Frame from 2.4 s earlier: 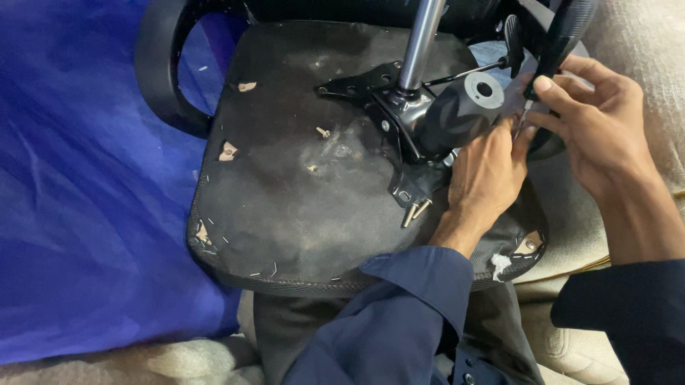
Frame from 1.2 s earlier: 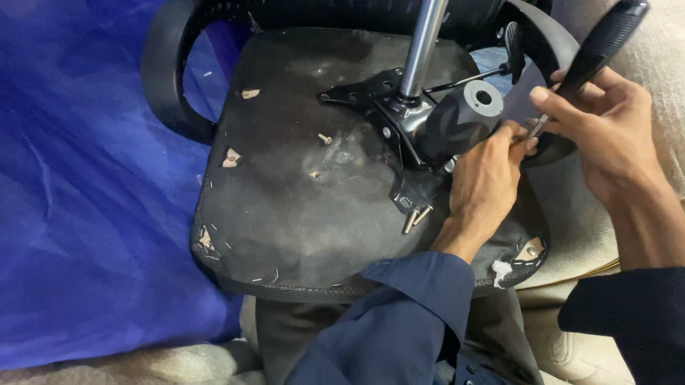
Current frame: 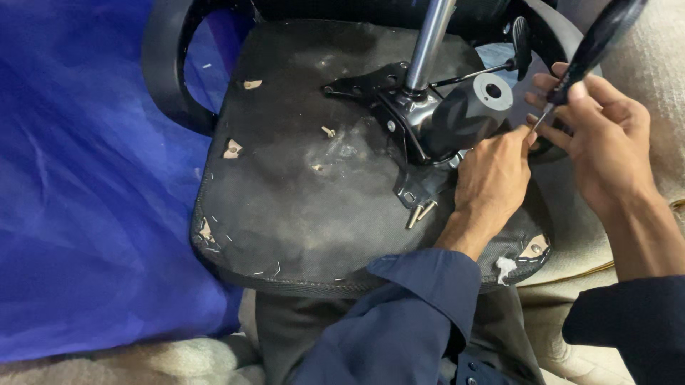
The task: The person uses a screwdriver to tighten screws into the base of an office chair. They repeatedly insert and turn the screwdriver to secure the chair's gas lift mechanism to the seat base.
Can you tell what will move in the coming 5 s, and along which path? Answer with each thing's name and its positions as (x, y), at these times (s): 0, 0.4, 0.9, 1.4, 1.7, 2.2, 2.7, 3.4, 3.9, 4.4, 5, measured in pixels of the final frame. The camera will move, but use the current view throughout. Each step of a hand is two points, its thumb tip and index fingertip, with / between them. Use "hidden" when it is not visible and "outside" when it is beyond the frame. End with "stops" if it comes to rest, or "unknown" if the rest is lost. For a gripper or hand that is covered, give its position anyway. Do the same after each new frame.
black-handled screwdriver: (577, 71) (590, 78) (586, 81) (575, 65) (572, 69) (578, 69) (578, 67) (580, 70) (580, 69) (585, 72) (597, 74)
left hand: (534, 136)/(529, 141) (540, 136)/(534, 137) (540, 136)/(528, 130) (536, 136)/(524, 131) (525, 140)/(528, 136) (528, 140)/(524, 139) (529, 141)/(534, 136) (549, 139)/(529, 128) (546, 139)/(526, 125) (550, 139)/(530, 125) (542, 135)/(529, 137)
right hand: (575, 89)/(559, 72) (577, 93)/(568, 76) (564, 90)/(558, 91) (552, 77)/(560, 61) (566, 98)/(561, 72) (577, 91)/(566, 72) (575, 88)/(564, 73) (559, 84)/(567, 71) (559, 84)/(575, 65) (558, 83)/(568, 70) (565, 85)/(570, 61)

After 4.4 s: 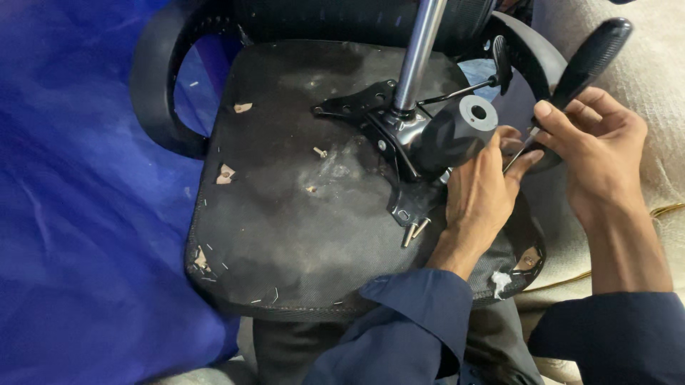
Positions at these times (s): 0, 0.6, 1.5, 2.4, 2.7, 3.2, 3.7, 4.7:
left hand: (535, 154)/(516, 140) (528, 150)/(516, 151) (535, 151)/(517, 145) (535, 159)/(510, 147) (522, 150)/(514, 151) (517, 155)/(517, 150) (517, 158)/(513, 153) (517, 153)/(512, 147)
right hand: (540, 101)/(549, 89) (547, 104)/(551, 80) (537, 109)/(549, 93) (541, 109)/(546, 90) (556, 105)/(542, 88) (563, 94)/(546, 86) (550, 102)/(537, 84) (551, 108)/(542, 86)

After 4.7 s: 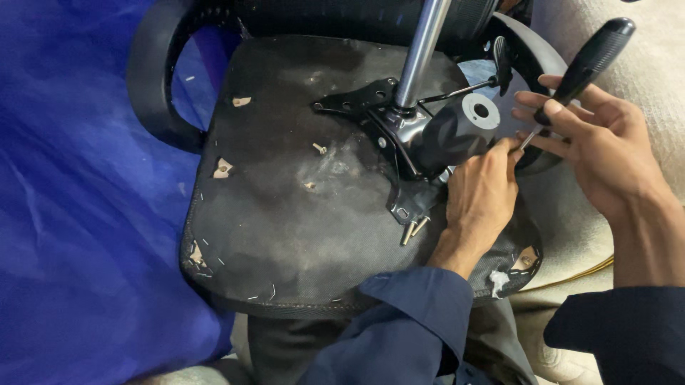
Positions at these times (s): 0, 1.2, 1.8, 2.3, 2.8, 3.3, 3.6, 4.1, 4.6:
right hand: (555, 109)/(546, 87) (534, 112)/(549, 94) (532, 115)/(539, 97) (537, 112)/(543, 100) (532, 113)/(539, 97) (533, 108)/(540, 98) (554, 102)/(543, 84) stops

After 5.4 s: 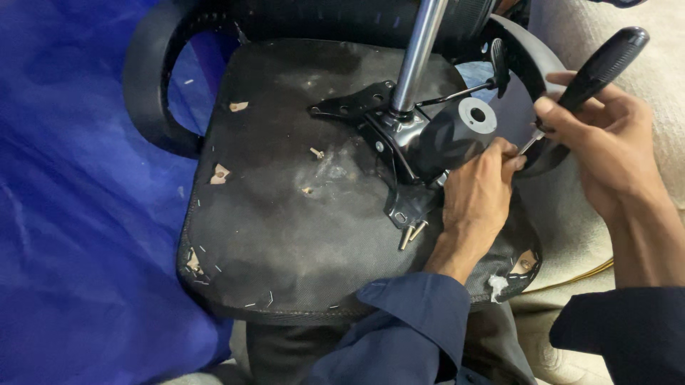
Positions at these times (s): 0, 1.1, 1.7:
black-handled screwdriver: (575, 94) (557, 86) (558, 89)
right hand: (541, 109)/(550, 81) (560, 101)/(552, 85) (553, 105)/(547, 87)

